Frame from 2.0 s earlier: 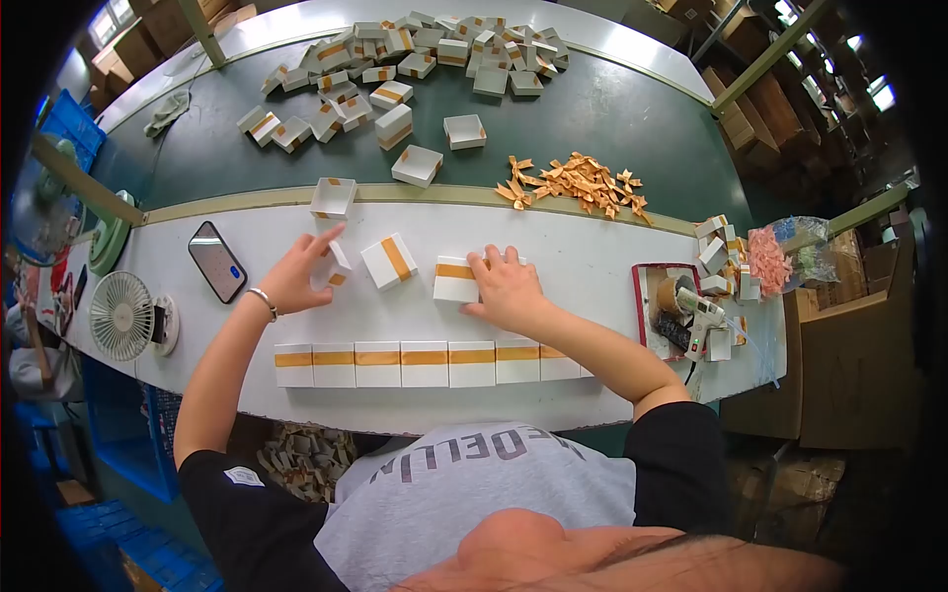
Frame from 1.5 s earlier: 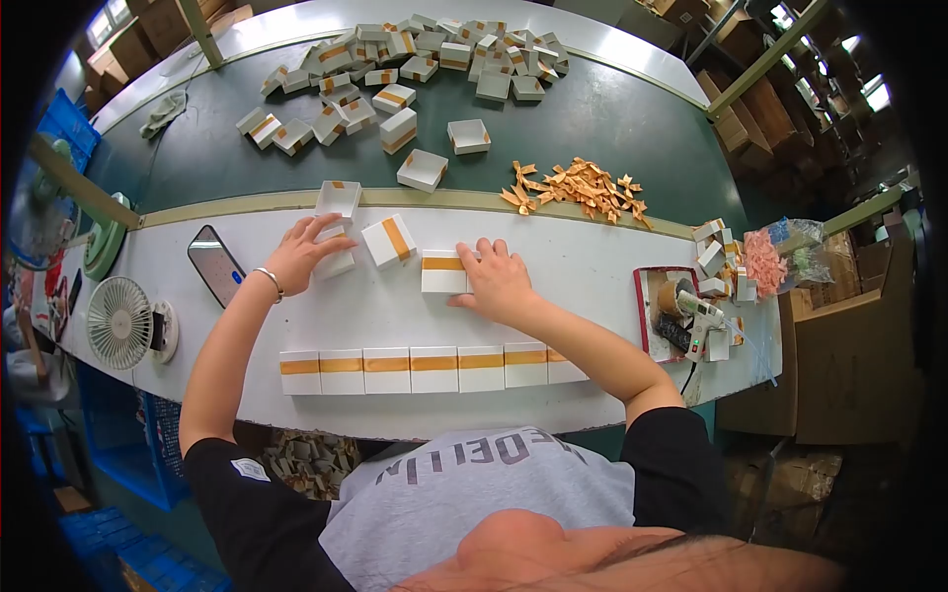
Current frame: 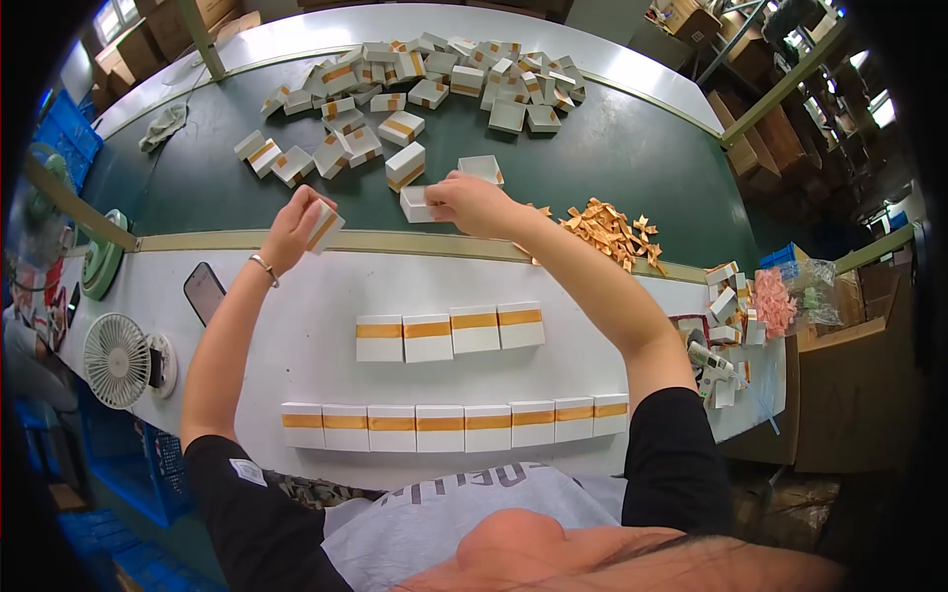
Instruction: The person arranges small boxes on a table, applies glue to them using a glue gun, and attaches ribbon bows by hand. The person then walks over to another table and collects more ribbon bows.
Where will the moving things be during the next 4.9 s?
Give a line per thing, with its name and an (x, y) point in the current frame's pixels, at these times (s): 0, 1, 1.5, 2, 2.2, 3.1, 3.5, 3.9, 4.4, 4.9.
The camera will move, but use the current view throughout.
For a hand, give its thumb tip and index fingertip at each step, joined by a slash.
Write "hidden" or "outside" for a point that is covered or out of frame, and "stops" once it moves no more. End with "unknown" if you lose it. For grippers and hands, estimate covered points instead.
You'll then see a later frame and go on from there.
white box with gold band: (404, 166) (344, 184) (323, 321) (300, 305) (313, 267) (290, 340) (290, 346) (296, 355) stops
white box with gold band: (323, 225) (363, 272) (363, 272) (363, 272) (363, 272) (336, 343) (346, 355) stops
white box with gold band: (421, 204) (422, 262) (422, 262) (419, 262) (414, 262) (379, 341) (387, 357) stops
white box with gold band: (480, 170) (482, 254) (471, 265) hidden hidden (425, 339) (433, 359) stops
white box with gold band: (379, 337) (379, 337) (379, 337) (379, 337) (379, 337) (471, 332) (480, 353) stops
white box with gold band: (428, 337) (428, 337) (428, 337) (428, 337) (428, 337) (522, 338) (530, 357) (525, 350) stops
white box with gold band: (476, 329) (476, 329) (476, 329) (476, 329) (476, 329) (555, 325) (564, 349) stops
white box with gold band: (520, 324) (520, 324) (520, 324) (520, 324) (520, 324) (596, 322) (603, 347) stops
left hand: (320, 205)/(321, 211) (340, 195)/(328, 188) (288, 333)/(266, 288) (311, 327)/(302, 285) (325, 277)/(293, 254) (336, 380)/(343, 318) (362, 387)/(358, 325) (339, 456)/(328, 396) (379, 466)/(357, 405) (452, 451)/(454, 400)
right hand: (438, 218)/(438, 217) (473, 228)/(465, 237) (459, 295)/(457, 235) (439, 295)/(436, 245) (433, 295)/(433, 245) (557, 364)/(560, 307) (563, 380)/(581, 327) (572, 445)/(593, 393) (538, 450)/(555, 400) (518, 454)/(533, 406)

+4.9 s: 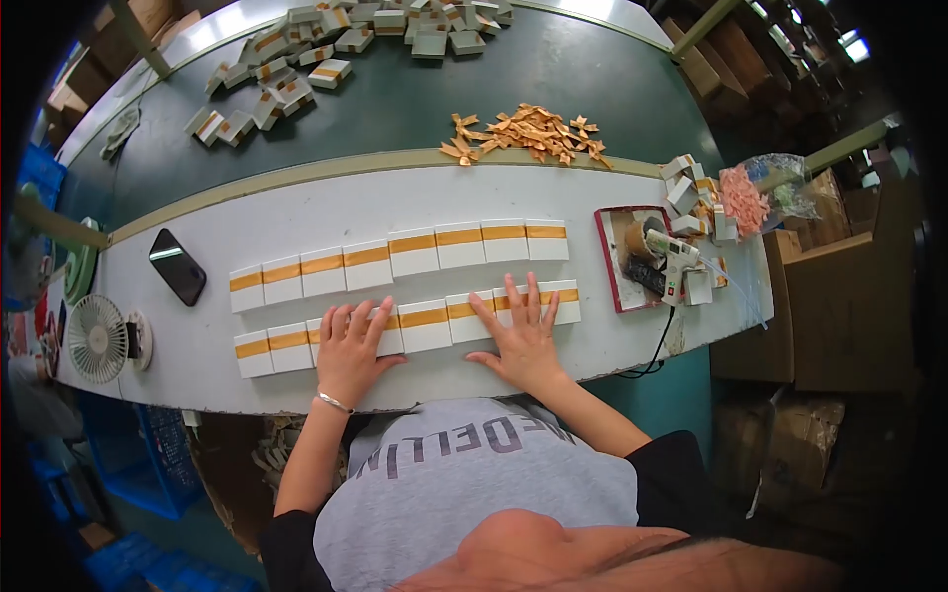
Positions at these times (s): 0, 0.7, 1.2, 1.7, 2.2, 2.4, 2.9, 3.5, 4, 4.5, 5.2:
white hot glue gun: (674, 250) (700, 254) (666, 314) (693, 315) (680, 297) (703, 271) (610, 254) (594, 242) (578, 233) (550, 232) (501, 235)
black rectangular block: (644, 275) (644, 275) (645, 281) (631, 291) (632, 274) (622, 244) stops
left hand: (399, 360)/(388, 299) (569, 338)/(599, 294) (626, 311)/(637, 271) (612, 322)/(621, 278) (568, 329)/(577, 288) (550, 326)/(558, 285) (548, 302)/(543, 250) (547, 306)/(542, 248) (541, 306)/(533, 249) (509, 313)/(500, 257) (465, 315)/(448, 261)
right hand: (468, 356)/(473, 299) (686, 270)/(692, 270) (662, 336)/(672, 325) (686, 328)/(683, 335) (659, 316)/(654, 308) (682, 285)/(676, 281) (599, 273)/(594, 268) (586, 257)/(586, 267) (573, 253)/(571, 242) (548, 247)/(553, 263) (498, 255)/(503, 259)

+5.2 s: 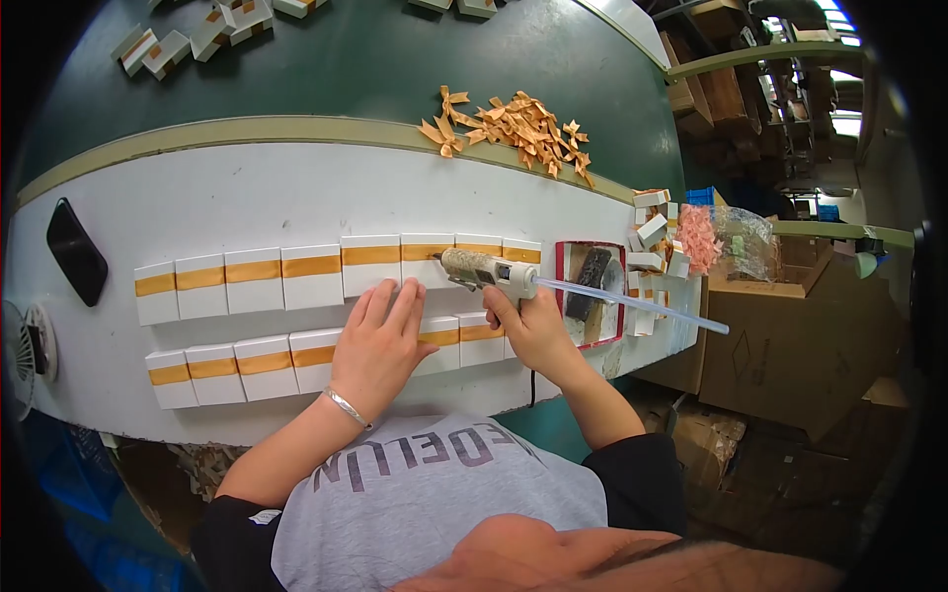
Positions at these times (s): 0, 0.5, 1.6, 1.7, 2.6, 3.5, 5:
white hot glue gun: (490, 271) (433, 276) (355, 284) (337, 289) (235, 281) (170, 278) (575, 355)
left hand: (428, 349)/(417, 286) (382, 354)/(364, 292) (325, 366)/(301, 308) (311, 369)/(282, 309) (237, 362)/(202, 313) (226, 363)/(193, 319) (500, 396)/(522, 355)
right hand: (483, 293)/(481, 291) (429, 302)/(431, 287) (346, 313)/(361, 296) (327, 320)/(340, 299) (232, 313)/(250, 304) (167, 303)/(184, 297) (574, 367)/(558, 373)

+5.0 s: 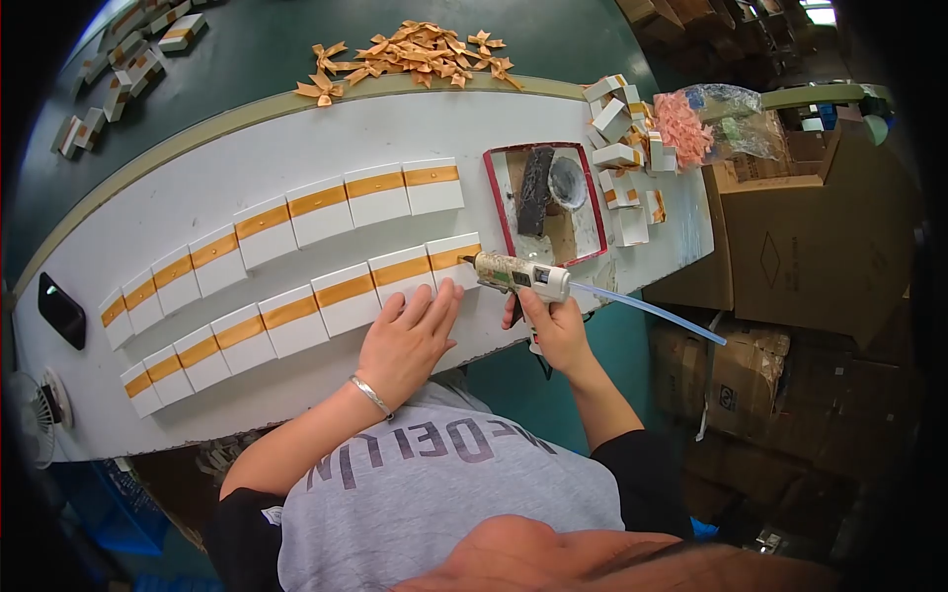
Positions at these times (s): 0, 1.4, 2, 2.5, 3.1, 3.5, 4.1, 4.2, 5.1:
white hot glue gun: (521, 275) (441, 304) (391, 304) (335, 325) (276, 342) (265, 339) (218, 355) (215, 355) (170, 368)
left hand: (447, 343)/(456, 289) (384, 374)/(377, 322) (357, 375)/(345, 327) (308, 387)/(290, 350) (264, 396)/(244, 365) (260, 396)/(241, 365) (218, 408)/(200, 385) (217, 408)/(200, 385) (181, 421)/(172, 402)
right hand: (520, 290)/(509, 303) (433, 332)/(441, 315) (385, 333)/(394, 314) (331, 355)/(339, 340) (274, 377)/(288, 359) (261, 371)/(279, 354) (218, 385)/(232, 371) (214, 386)/(227, 368) (171, 397)/(180, 376)

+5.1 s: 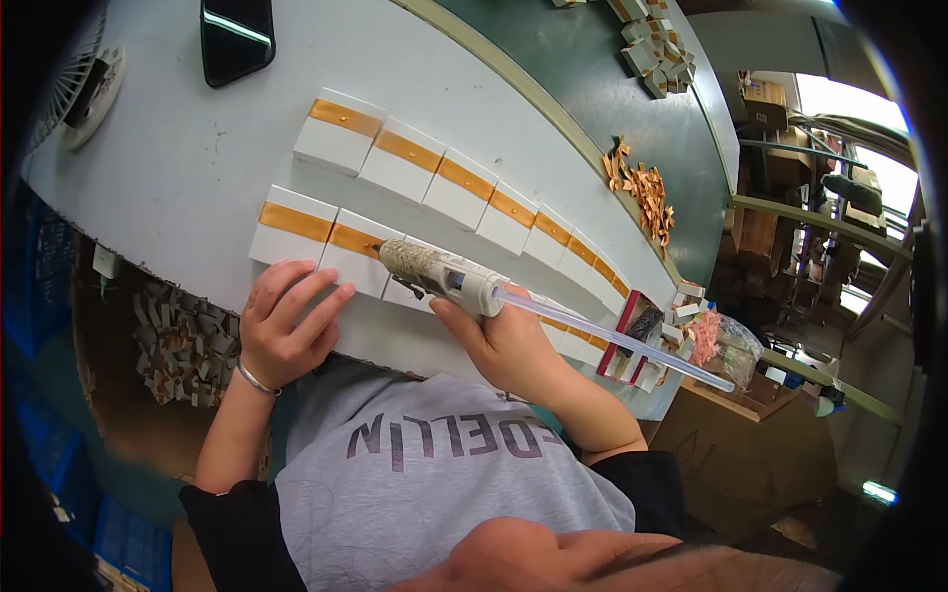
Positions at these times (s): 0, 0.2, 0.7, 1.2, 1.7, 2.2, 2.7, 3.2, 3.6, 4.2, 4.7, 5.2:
white hot glue gun: (441, 275) (440, 275) (365, 235) (313, 206) (657, 283) (659, 357) stops
bunch of gold ribbon bows: (641, 191) (641, 191) (641, 191) (641, 191) (641, 191) (641, 191) (641, 191) (616, 161) (595, 153) stops
gold ribbon bow: hidden hidden hidden hidden hidden hidden hidden hidden (624, 235) (667, 307) (643, 346) (641, 296)
left hand: (319, 308)/(345, 287) (315, 308)/(345, 288) (313, 310)/(344, 286) (312, 311)/(344, 289) (344, 333)/(380, 333) (502, 372)/(528, 387) (529, 386)/(557, 395) (523, 351)/(558, 362) (538, 349)/(570, 359) (646, 304)/(639, 281) (626, 341)/(618, 340) (613, 317)/(636, 295)
right hand: (431, 306)/(433, 288) (428, 309)/(433, 289) (358, 263)/(358, 251) (313, 250)/(356, 244) (666, 306)/(634, 276) (659, 361)/(640, 359) (662, 278)/(664, 274) (619, 197)/(634, 178) (623, 237)/(627, 233) (653, 319)/(651, 314) (633, 339)/(631, 338) (627, 290)/(622, 291)

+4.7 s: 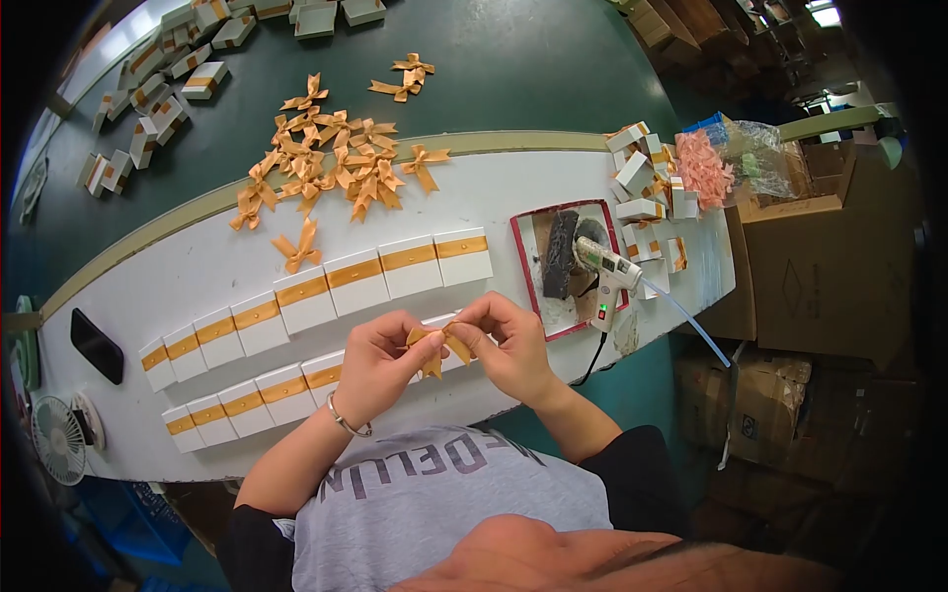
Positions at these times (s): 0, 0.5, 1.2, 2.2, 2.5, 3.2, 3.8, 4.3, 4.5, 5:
gold ribbon bow: (438, 343) (462, 246) (455, 248) stops
gold ribbon bow: (422, 163) (422, 163) (424, 168) (418, 175) (428, 206) (409, 257) stops
gold ribbon bow: hidden hidden hidden hidden hidden hidden (392, 200) (371, 325) (350, 283) (355, 274)
left hand: (438, 341)/(439, 339) (450, 298)/(452, 254) (424, 262)/(416, 214) (377, 247)/(364, 202) (371, 247)/(357, 202) (407, 299)/(407, 253) (357, 277)/(332, 223) (372, 333)/(373, 324) (339, 323)/(319, 289) (355, 305)/(345, 275)
right hand: (454, 327)/(456, 324) (474, 240)/(476, 242) (439, 156)/(449, 153) (429, 162)/(437, 158) (438, 182)/(442, 183) (419, 247)/(424, 247) (398, 219)/(407, 221) (383, 320)/(378, 301) (365, 276)/(365, 274) (376, 230)/(381, 224)

